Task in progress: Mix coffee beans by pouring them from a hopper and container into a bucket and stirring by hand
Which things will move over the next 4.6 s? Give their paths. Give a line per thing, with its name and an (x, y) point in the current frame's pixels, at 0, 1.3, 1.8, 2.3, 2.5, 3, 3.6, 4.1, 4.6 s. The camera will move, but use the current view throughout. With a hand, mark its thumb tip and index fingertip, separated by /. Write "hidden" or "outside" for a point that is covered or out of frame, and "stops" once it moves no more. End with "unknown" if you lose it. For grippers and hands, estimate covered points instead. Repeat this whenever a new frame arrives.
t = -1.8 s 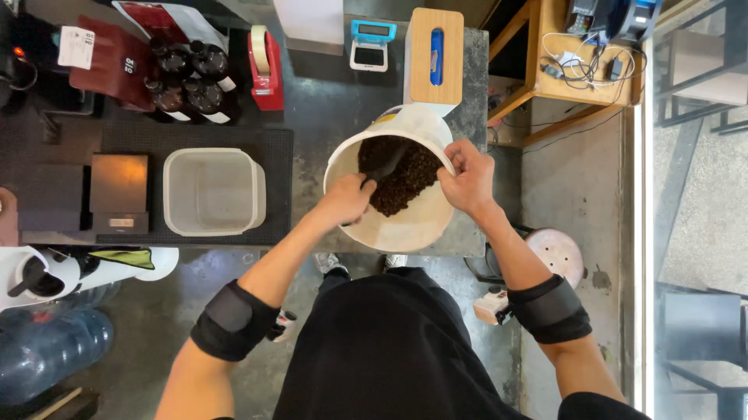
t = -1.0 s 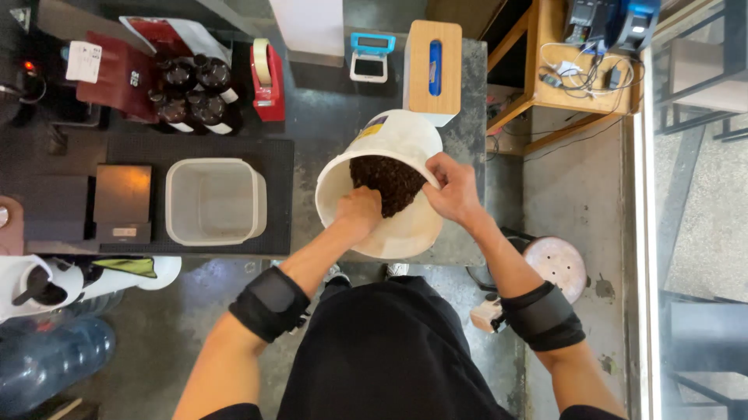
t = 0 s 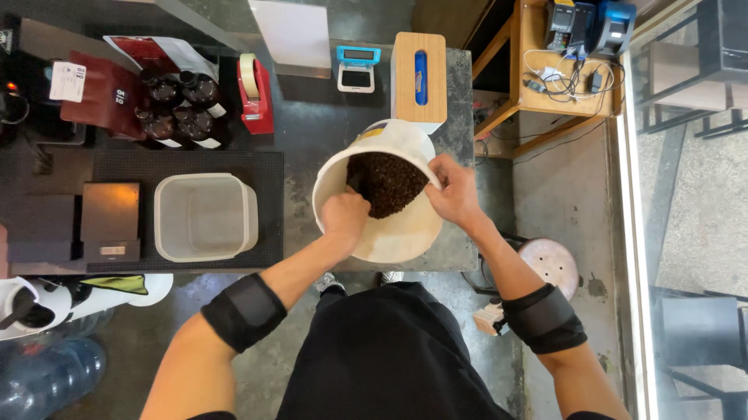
black scoop: (355, 183) (395, 196) (355, 168) (398, 188) (388, 182) (358, 170) (406, 192) (362, 167) (400, 187)
left hand: (349, 212)/(351, 212) (396, 200)/(391, 203) (346, 197)/(349, 198) (395, 197)/(396, 211) (379, 192)/(381, 206) (348, 196)/(348, 200) (398, 194)/(401, 206) (349, 199)/(352, 200) (393, 196)/(393, 203)

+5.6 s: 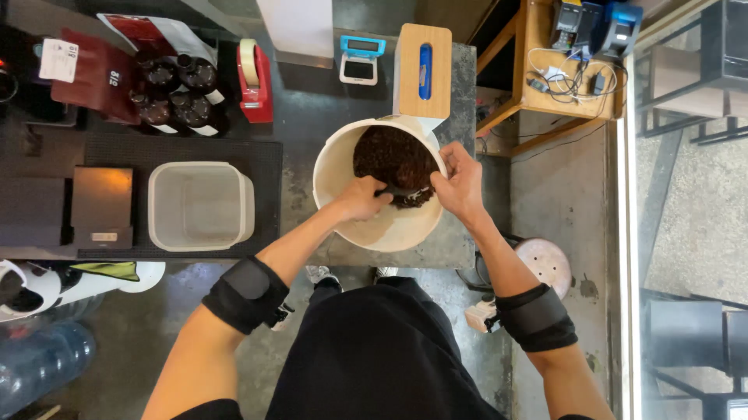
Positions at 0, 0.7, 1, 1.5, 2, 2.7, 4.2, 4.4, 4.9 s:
white plastic bucket: (380, 184) (385, 177) (384, 182) (369, 186) (373, 185) (376, 185) (385, 183) (377, 186) (376, 205)
black scoop: (401, 184) (392, 165) (369, 147) (377, 153) (386, 158) (401, 189) (375, 190) (371, 218) (366, 216)
left hand: (388, 196)/(383, 192) (381, 196)/(377, 197) (361, 183)/(365, 186) (363, 202)/(365, 197) (371, 170)/(369, 179) (385, 197)/(379, 194) (371, 191)/(365, 217) (371, 183)/(350, 202) (317, 194)/(324, 168)
right hand: (437, 171)/(440, 163) (444, 174)/(448, 165) (444, 176)/(448, 168) (426, 178)/(429, 169) (431, 176)/(435, 169) (433, 177)/(436, 170) (442, 186)/(446, 170) (438, 179)/(444, 166) (362, 246)/(358, 231)

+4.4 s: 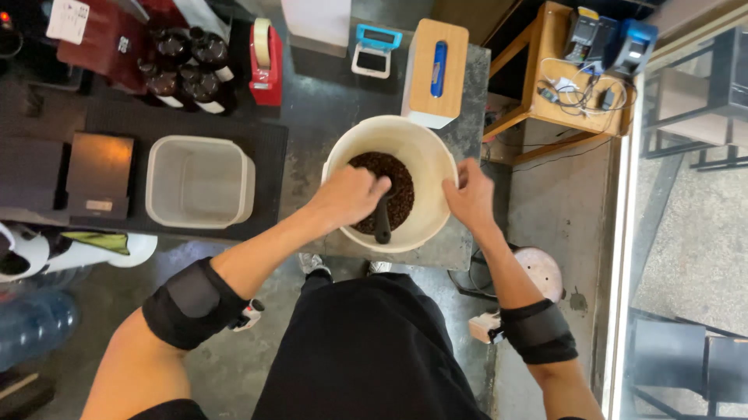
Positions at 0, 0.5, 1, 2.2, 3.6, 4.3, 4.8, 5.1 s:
white plastic bucket: (389, 183) (388, 202) (361, 202) (373, 195) (374, 197) (371, 196) stops
black scoop: (382, 215) (376, 212) (371, 202) hidden (366, 212) stops
left hand: (385, 179)/(362, 197) (330, 187)/(339, 162) (347, 197)/(362, 166) (358, 201)/(387, 168) (354, 184)/(381, 154) (350, 181)/(373, 151) (350, 185)/(375, 156) (354, 189)/(378, 158)
right hand: (450, 180)/(457, 168) (370, 241)/(366, 226) (389, 229)/(386, 195) (403, 208)/(399, 199) (354, 222)/(357, 221) (360, 223)/(356, 223) (394, 195)/(392, 187) (362, 221)/(373, 225)

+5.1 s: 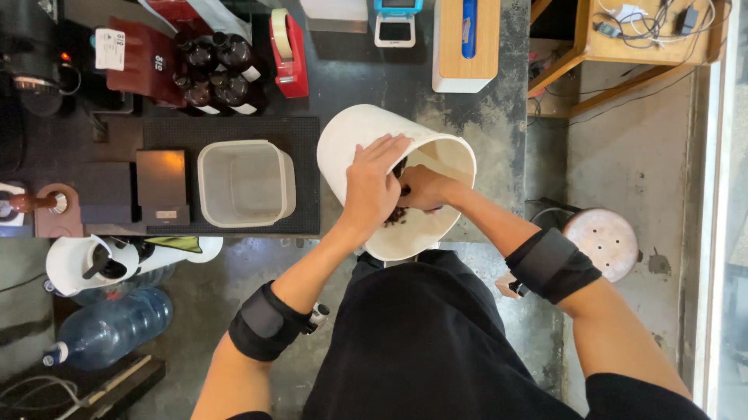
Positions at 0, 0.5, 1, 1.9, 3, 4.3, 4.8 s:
white plastic bucket: (399, 183) (396, 184) (396, 181) (388, 181) (385, 183) (383, 184) (377, 185)
black scoop: (403, 189) (398, 156) (393, 191) (388, 181) (388, 151) (390, 178) (381, 207)
left hand: (384, 175)/(407, 140) (376, 165)/(396, 133) (368, 168)/(388, 132) (356, 165)/(374, 128) (350, 167)/(371, 132) (353, 177)/(374, 140) (328, 171)/(341, 132)
right hand: (399, 203)/(410, 206) (416, 181)/(405, 158) (386, 202)/(385, 203) (377, 191)/(373, 183) (406, 177)/(396, 150) (415, 190)/(415, 185) (365, 193)/(362, 200)

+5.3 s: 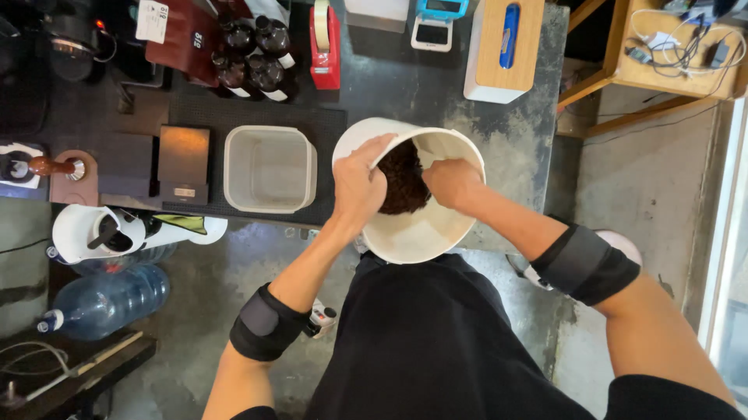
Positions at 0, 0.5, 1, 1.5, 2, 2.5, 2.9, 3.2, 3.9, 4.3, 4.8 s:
black scoop: (414, 176) (409, 199) (400, 192) (407, 158) (410, 196) (409, 163) (408, 165) (398, 200) (409, 184) (408, 169) (416, 155)
left hand: (370, 174)/(392, 138) (367, 165)/(388, 131) (373, 174)/(393, 136) (375, 164)/(392, 127) (380, 158)/(394, 123) (382, 154)/(397, 121) (380, 153)/(394, 118) (380, 154)/(396, 119) (386, 161)/(401, 124) stops
right hand: (439, 191)/(435, 187) (408, 203)/(407, 207) (417, 210)/(420, 199) (422, 180)/(427, 184) (422, 210)/(423, 203) (442, 191)/(446, 189) (439, 185)/(439, 183) (402, 208)/(408, 209) (426, 191)/(424, 188) (409, 181)/(405, 162) (442, 175)/(442, 171)

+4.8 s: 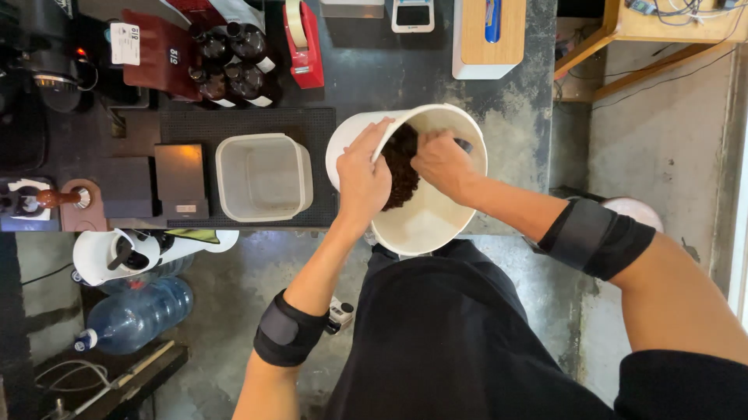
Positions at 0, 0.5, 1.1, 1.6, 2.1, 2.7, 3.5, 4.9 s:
black scoop: (410, 144) (400, 166) (426, 171) (411, 160) (419, 147) (420, 196) (400, 182) (421, 150)
left hand: (376, 160)/(389, 120) (374, 159)/(388, 121) (367, 161)/(383, 124) (360, 188)/(376, 148) (367, 184)/(385, 143) (381, 190)/(403, 150) (376, 189)/(399, 150) (371, 184)/(387, 142)
right hand: (439, 162)/(439, 157) (406, 179)/(395, 159) (412, 182)/(397, 160) (436, 172)/(422, 146) (440, 158)/(444, 146) (401, 181)/(403, 200) (395, 191)/(402, 189) (440, 159)/(432, 138)

